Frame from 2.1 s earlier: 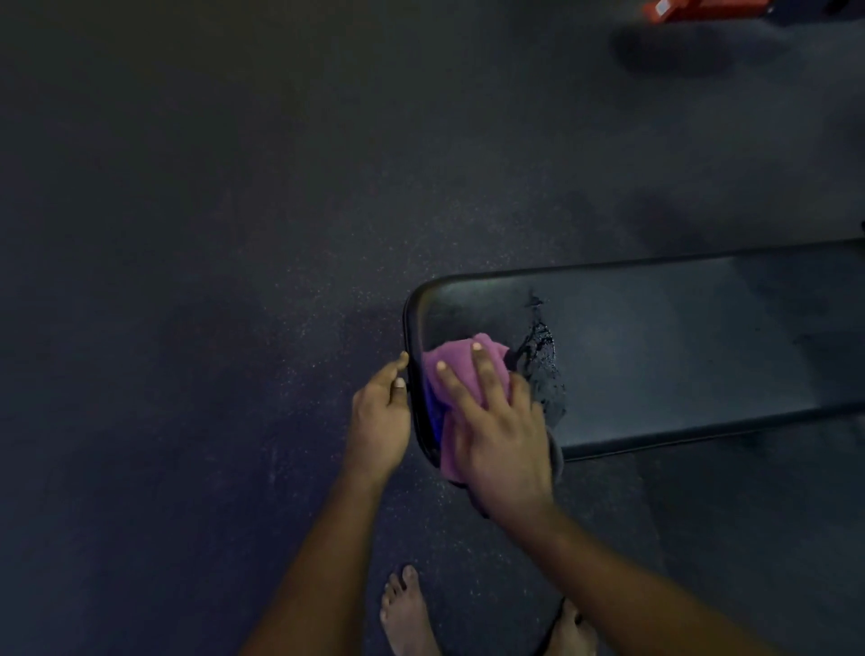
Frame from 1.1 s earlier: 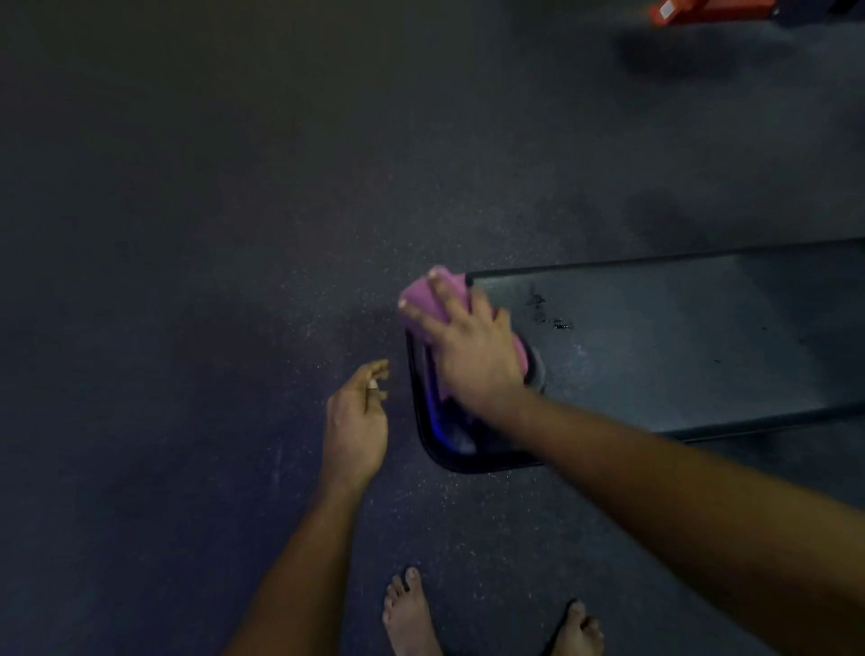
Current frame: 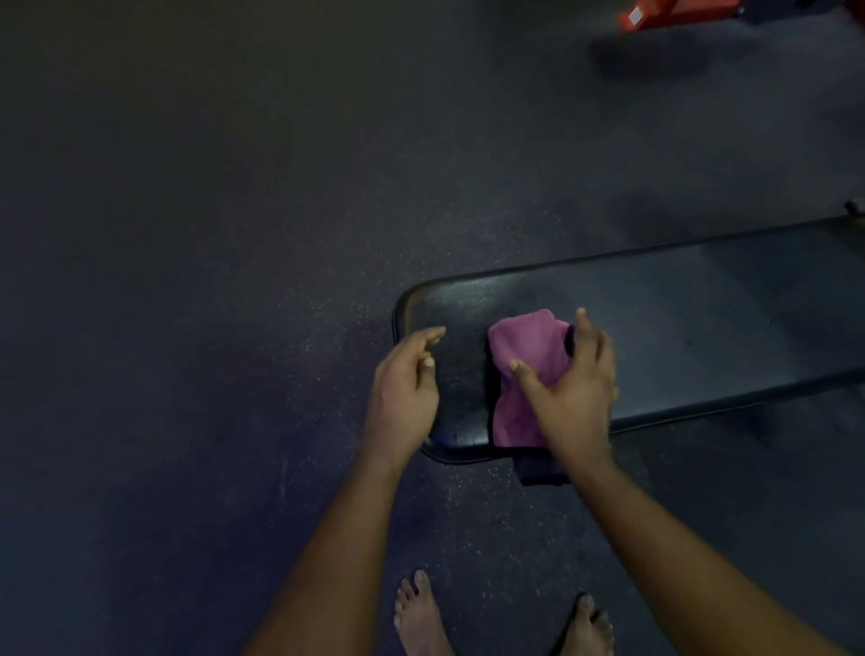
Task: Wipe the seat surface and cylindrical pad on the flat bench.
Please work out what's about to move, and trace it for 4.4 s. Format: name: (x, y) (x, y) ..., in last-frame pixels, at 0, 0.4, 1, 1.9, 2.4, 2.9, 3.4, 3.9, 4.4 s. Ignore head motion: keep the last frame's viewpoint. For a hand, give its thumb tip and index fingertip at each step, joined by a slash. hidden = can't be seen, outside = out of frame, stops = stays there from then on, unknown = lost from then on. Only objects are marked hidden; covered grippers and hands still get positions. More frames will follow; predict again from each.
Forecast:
pink cleaning cloth with black trim: (527, 379) (554, 397) hidden hidden hidden hidden hidden hidden hidden
left hand: (422, 360)/(440, 328) (503, 363)/(528, 317) unknown
right hand: (515, 361)/(576, 313) (537, 345)/(554, 336) unknown

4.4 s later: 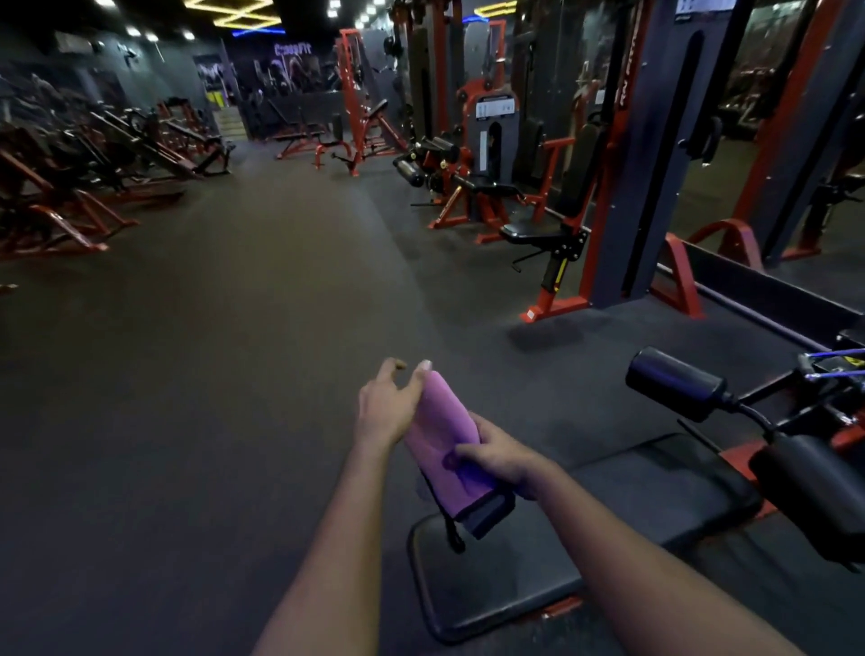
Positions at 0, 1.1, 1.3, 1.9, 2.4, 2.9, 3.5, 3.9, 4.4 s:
pink cleaning cloth with black trim: (453, 453) (449, 575) (444, 574) (442, 583) (453, 599) (457, 582) (467, 569) (473, 535) (473, 584)
left hand: (434, 368)/(409, 368) (405, 589)/(411, 575) (401, 594)/(408, 579) (391, 590)/(401, 577) (398, 578)/(408, 568) (402, 576)/(411, 566) (414, 547)/(406, 536) stops
right hand: (446, 461)/(441, 429) (432, 588)/(432, 553) (419, 583)/(411, 558) (420, 595)/(411, 565) (436, 613)/(427, 578) (440, 583)/(432, 554) (446, 568)/(442, 542) (456, 532)/(445, 514) (460, 585)/(449, 558)

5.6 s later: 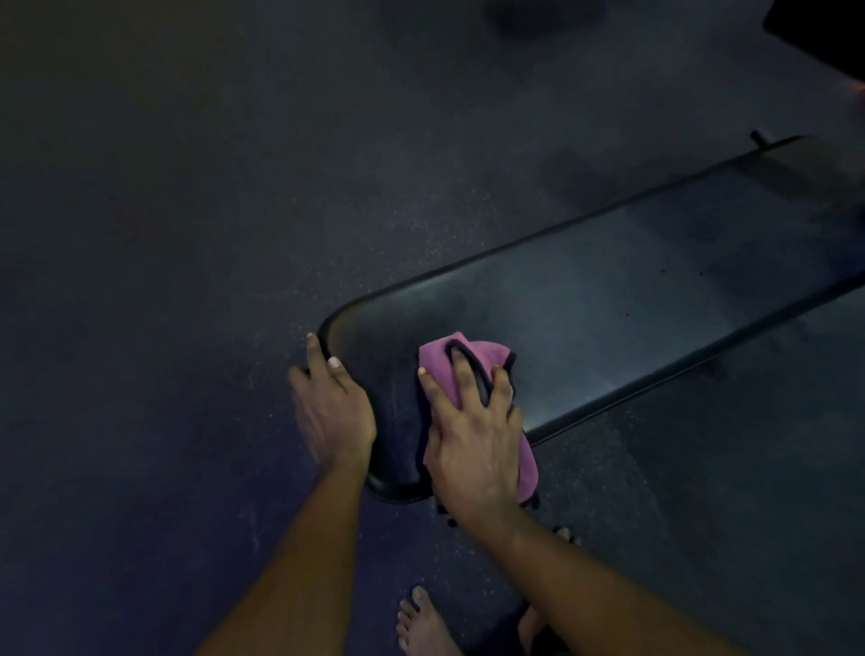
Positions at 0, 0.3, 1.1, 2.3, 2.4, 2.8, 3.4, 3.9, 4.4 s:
pink cleaning cloth with black trim: (476, 413) (495, 286) (481, 304) (604, 366) (637, 364) (656, 336) (625, 294) (612, 253) (629, 262)
left hand: (330, 357)/(307, 334) (347, 318)/(336, 300) (350, 321)/(341, 302) (444, 269)/(429, 278) (448, 267)/(431, 277) (519, 231)/(499, 251) (514, 223)/(488, 254) stops
right hand: (439, 425)/(431, 372) (468, 290)/(451, 250) (453, 316)/(447, 260) (573, 346)/(612, 317) (611, 338)/(650, 319) (627, 313)/(660, 288) (593, 282)/(613, 241) (575, 250)/(583, 208) (594, 253)/(606, 211)

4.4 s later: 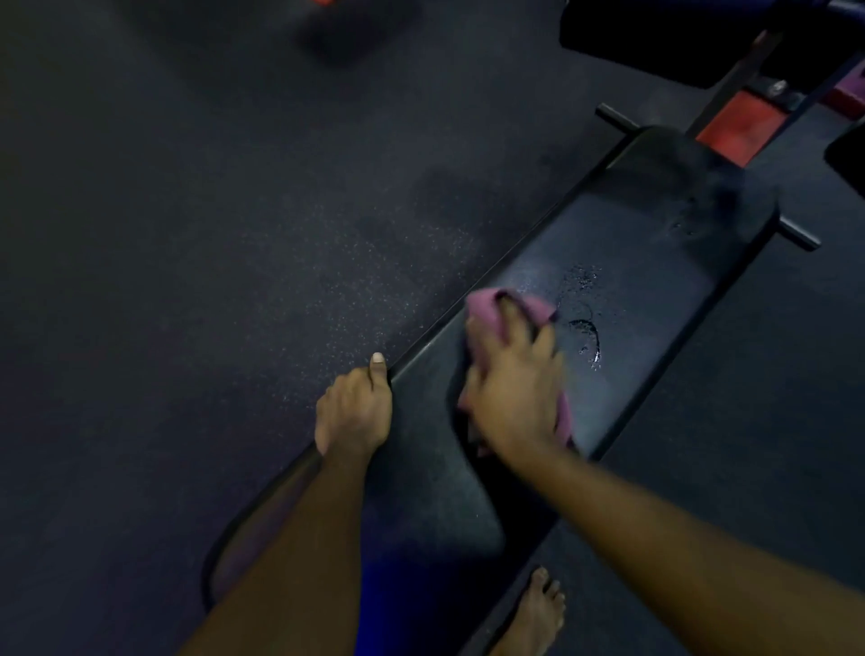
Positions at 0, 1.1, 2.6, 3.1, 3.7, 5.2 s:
pink cleaning cloth with black trim: (518, 363) (577, 431) (652, 300) (623, 225) (637, 222) (658, 320)
left hand: (377, 353)/(373, 384) (383, 354)/(377, 387) (453, 290)/(441, 330) (449, 293)/(442, 333) (450, 295)/(446, 334) (510, 226)/(484, 257)
right hand: (479, 363)/(474, 311) (535, 427)/(536, 371) (618, 304)/(612, 261) (594, 233)/(576, 203) (609, 219)/(596, 191) (628, 322)/(642, 271)

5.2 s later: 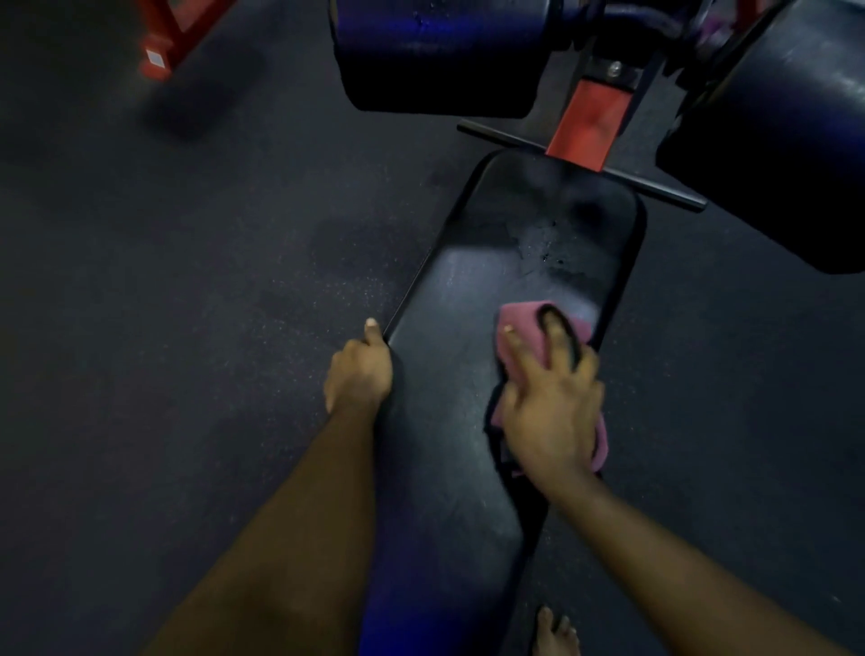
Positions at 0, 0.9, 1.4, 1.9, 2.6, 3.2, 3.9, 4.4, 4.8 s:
pink cleaning cloth with black trim: (547, 379) (584, 268) (534, 298) (504, 236) (509, 278) (477, 271) (472, 394) (557, 360) (595, 367)
left hand: (371, 317)/(362, 345) (368, 324)/(368, 354) (369, 323)/(375, 358) (370, 323)/(377, 359) (370, 323)/(370, 355) (370, 326)/(369, 353) (356, 365)/(350, 384) (355, 371)/(349, 389) (356, 370)/(354, 393)
right hand: (519, 388)/(517, 329) (556, 260)/(564, 227) (507, 307)/(494, 261) (473, 238)/(456, 198) (479, 294)/(456, 252) (452, 283)/(422, 256) (441, 412)/(407, 378) (514, 369)/(512, 319) (584, 347)/(627, 316)

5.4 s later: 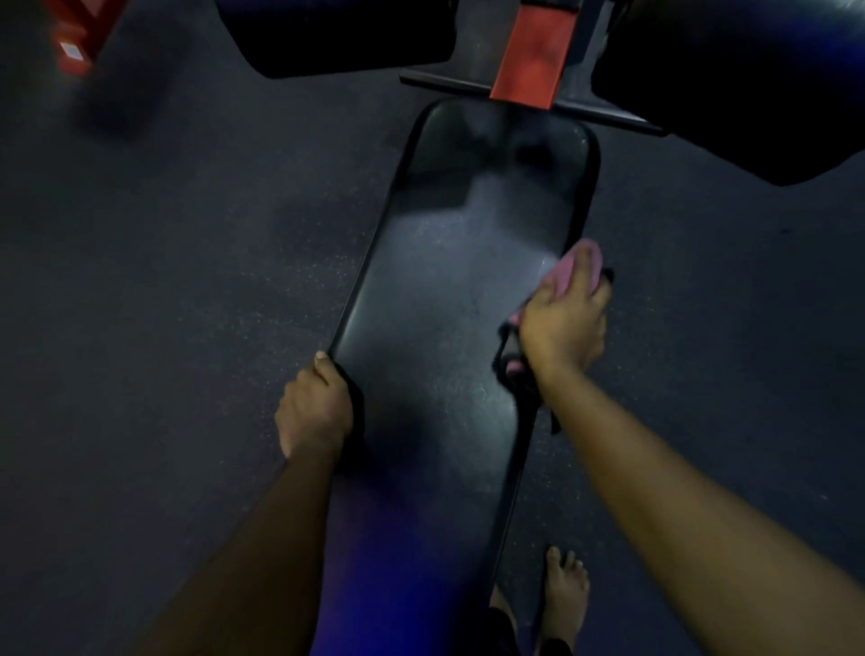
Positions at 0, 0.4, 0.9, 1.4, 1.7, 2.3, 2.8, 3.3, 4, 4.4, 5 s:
pink cleaning cloth with black trim: (562, 300) (520, 300) (409, 199) (399, 197) (328, 362) (314, 445) (340, 373) outside outside outside outside
left hand: (320, 355)/(320, 373) (318, 352)/(325, 378) (309, 352)/(327, 373) (273, 420)/(296, 441) (243, 490)/(268, 504) (190, 640)/(221, 633) outside outside outside outside outside
right hand: (552, 277)/(593, 246) (487, 317)/(475, 259) (361, 224)/(366, 219) (357, 231)/(365, 218) (279, 408)/(290, 392) (237, 494)/(267, 470) (290, 394)/(300, 383) outside outside outside outside

